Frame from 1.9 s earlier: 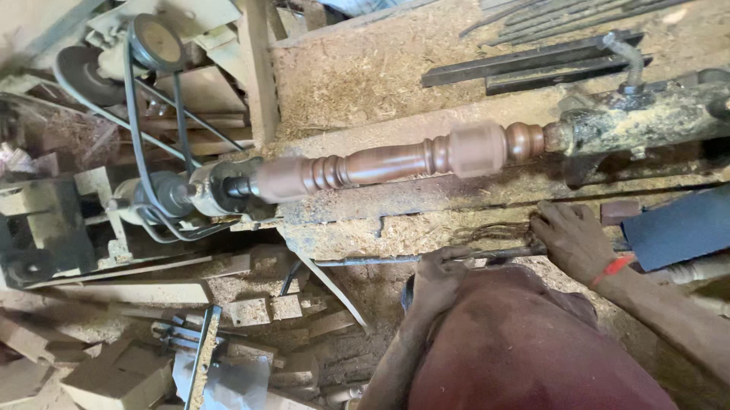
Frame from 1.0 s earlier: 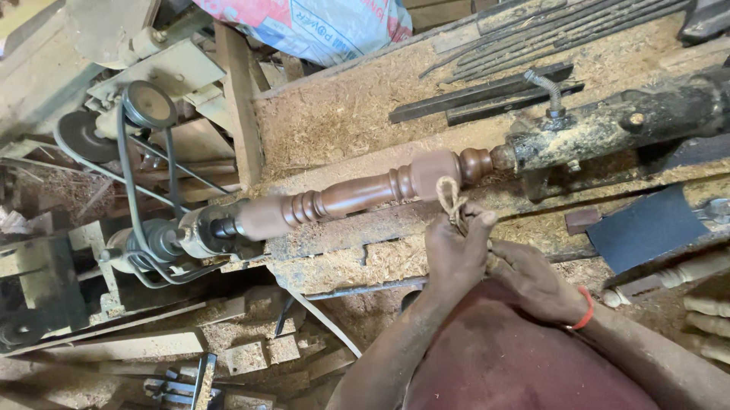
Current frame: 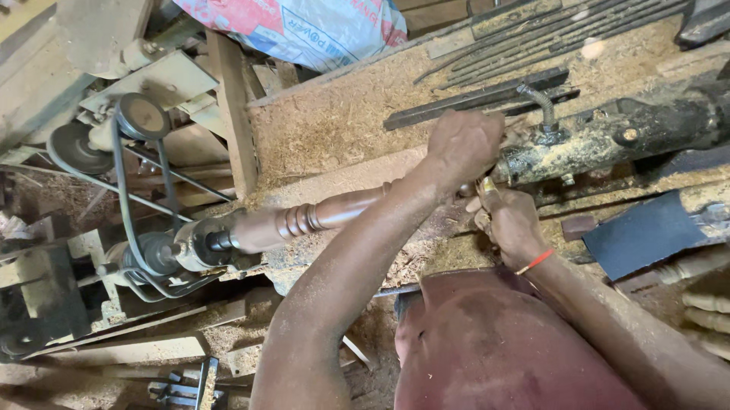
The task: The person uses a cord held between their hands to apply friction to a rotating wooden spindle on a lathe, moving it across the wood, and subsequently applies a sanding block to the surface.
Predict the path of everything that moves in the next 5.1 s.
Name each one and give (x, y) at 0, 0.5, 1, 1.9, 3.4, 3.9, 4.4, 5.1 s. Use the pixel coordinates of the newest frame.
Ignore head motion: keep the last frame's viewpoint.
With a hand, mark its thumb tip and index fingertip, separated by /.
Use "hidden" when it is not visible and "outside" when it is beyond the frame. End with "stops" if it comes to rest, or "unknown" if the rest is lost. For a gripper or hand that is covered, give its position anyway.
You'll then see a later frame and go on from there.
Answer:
twisted tan fibre cord: (485, 182) (476, 185) (468, 185) (470, 189) (459, 195) stops
left hand: (489, 135)/(483, 138) (479, 141)/(472, 152) (483, 146)/(477, 148) (477, 147)/(476, 150) (467, 153)/(467, 147) (468, 144)/(463, 149) (463, 147)/(458, 154) (459, 153)/(450, 162)
right hand: (488, 191)/(472, 211) (479, 193)/(466, 205) (471, 181)/(459, 198) (463, 211)/(460, 212) (462, 204)/(466, 224) (464, 206)/(472, 219) (461, 199)/(467, 213) (469, 202)/(481, 224)

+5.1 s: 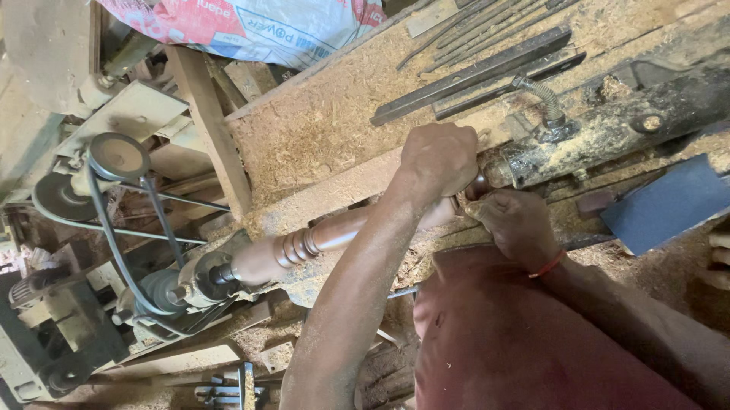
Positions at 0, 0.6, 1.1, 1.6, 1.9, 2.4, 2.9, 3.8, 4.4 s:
twisted tan fibre cord: (464, 203) (467, 198) (469, 199) (471, 197) (473, 195) (478, 194) (492, 202) (489, 210) (464, 207)
left hand: (460, 159)/(451, 169) (463, 157)/(455, 166) (463, 155)/(454, 169) (461, 160)/(456, 164) (466, 154)/(462, 158) (482, 151)/(470, 160) (521, 138)/(490, 133) (486, 120)/(469, 135) (464, 150)/(450, 156)
right hand: (478, 205)/(495, 227) (479, 203)/(480, 216) (482, 205)/(481, 212) (480, 202)/(480, 213) (478, 199)/(477, 213) (481, 194)/(482, 217) (502, 218)/(501, 245) (505, 231)/(500, 254) (477, 222)/(489, 250)

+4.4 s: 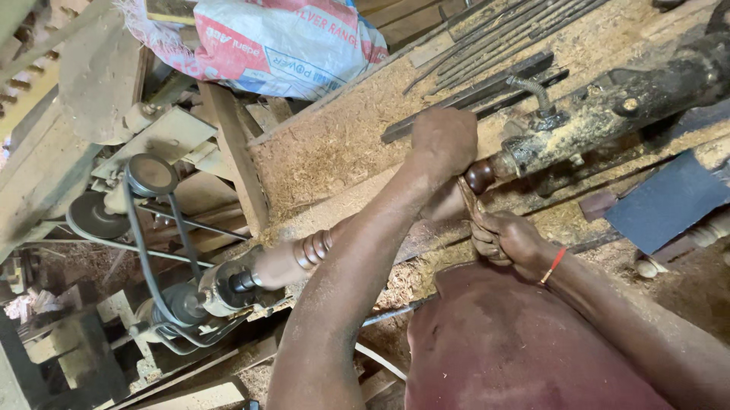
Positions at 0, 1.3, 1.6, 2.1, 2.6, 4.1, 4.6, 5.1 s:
left hand: (465, 144)/(453, 151) (463, 129)/(459, 131) (461, 132)/(463, 144) (466, 128)/(469, 142) (460, 143)/(455, 146) (466, 128)/(460, 137) (461, 134)/(456, 138) (457, 135)/(455, 144)
right hand: (480, 211)/(492, 235) (471, 215)/(473, 221) (484, 209)/(485, 218) (478, 205)/(484, 213) (488, 207)/(490, 208) (477, 213)/(478, 223) (470, 207)/(481, 229) (480, 211)/(488, 230)

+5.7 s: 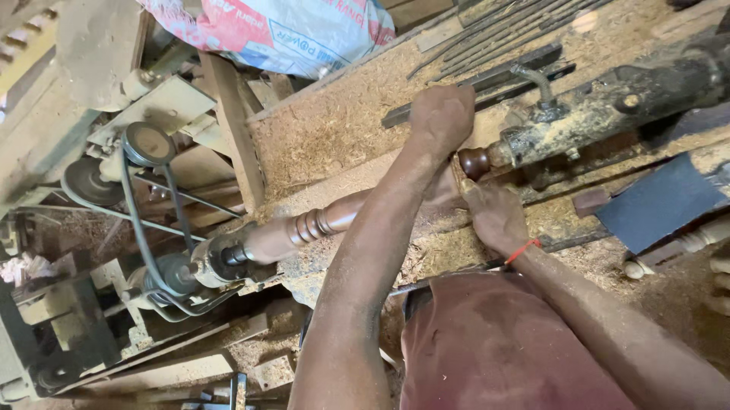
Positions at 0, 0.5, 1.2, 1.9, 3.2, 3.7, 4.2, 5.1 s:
twisted tan fibre cord: (459, 173) (512, 157) (495, 176) (468, 177) (413, 195) (410, 193) (407, 197) (416, 191)
left hand: (463, 101)/(463, 108) (511, 74)/(487, 51) (499, 90)/(474, 64) (480, 104)/(478, 101) (429, 135)/(420, 120) (412, 135)/(407, 126) (406, 139)/(407, 126) (407, 136)/(397, 117)
right hand: (475, 194)/(479, 212) (535, 195)/(539, 244) (514, 210)/(515, 172) (475, 199)/(467, 172) (430, 235)/(421, 206) (428, 242)/(418, 206) (428, 235)/(421, 207) (426, 228)/(429, 216)

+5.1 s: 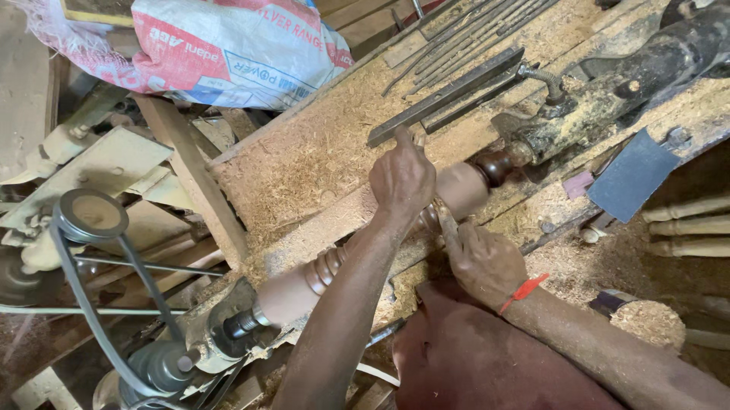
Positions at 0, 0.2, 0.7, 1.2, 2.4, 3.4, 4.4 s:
left hand: (418, 150)/(401, 134) (414, 154)/(406, 145) (411, 165)/(401, 153) (410, 167)/(400, 148) (423, 144)/(408, 178) (410, 169)/(408, 183) (412, 172)/(405, 188)
right hand: (454, 239)/(454, 226) (456, 241)/(448, 217) (460, 250)/(450, 217) (448, 252)/(441, 216) (450, 236)/(447, 252) (446, 251)/(437, 234) (436, 247)/(432, 242)

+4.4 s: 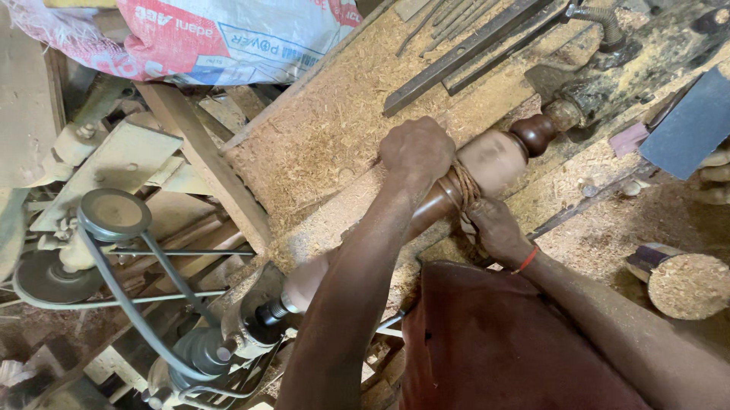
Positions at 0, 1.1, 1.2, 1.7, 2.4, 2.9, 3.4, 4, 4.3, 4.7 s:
left hand: (439, 140)/(432, 158) (429, 125)/(425, 146) (428, 123)/(429, 141) (423, 128)/(423, 149) (427, 131)/(428, 152) (431, 135)/(433, 145) (440, 137)/(436, 147) (428, 132)/(435, 144) (426, 142)/(431, 157) (427, 137)/(430, 151)
right hand: (467, 216)/(463, 211) (484, 229)/(479, 227) (494, 225)/(502, 254) (488, 214)/(493, 249) (471, 229)/(463, 219) (462, 225)/(472, 235) (457, 222)/(467, 241) (466, 210)/(463, 210) (477, 205)/(476, 212) (470, 204)/(470, 215)

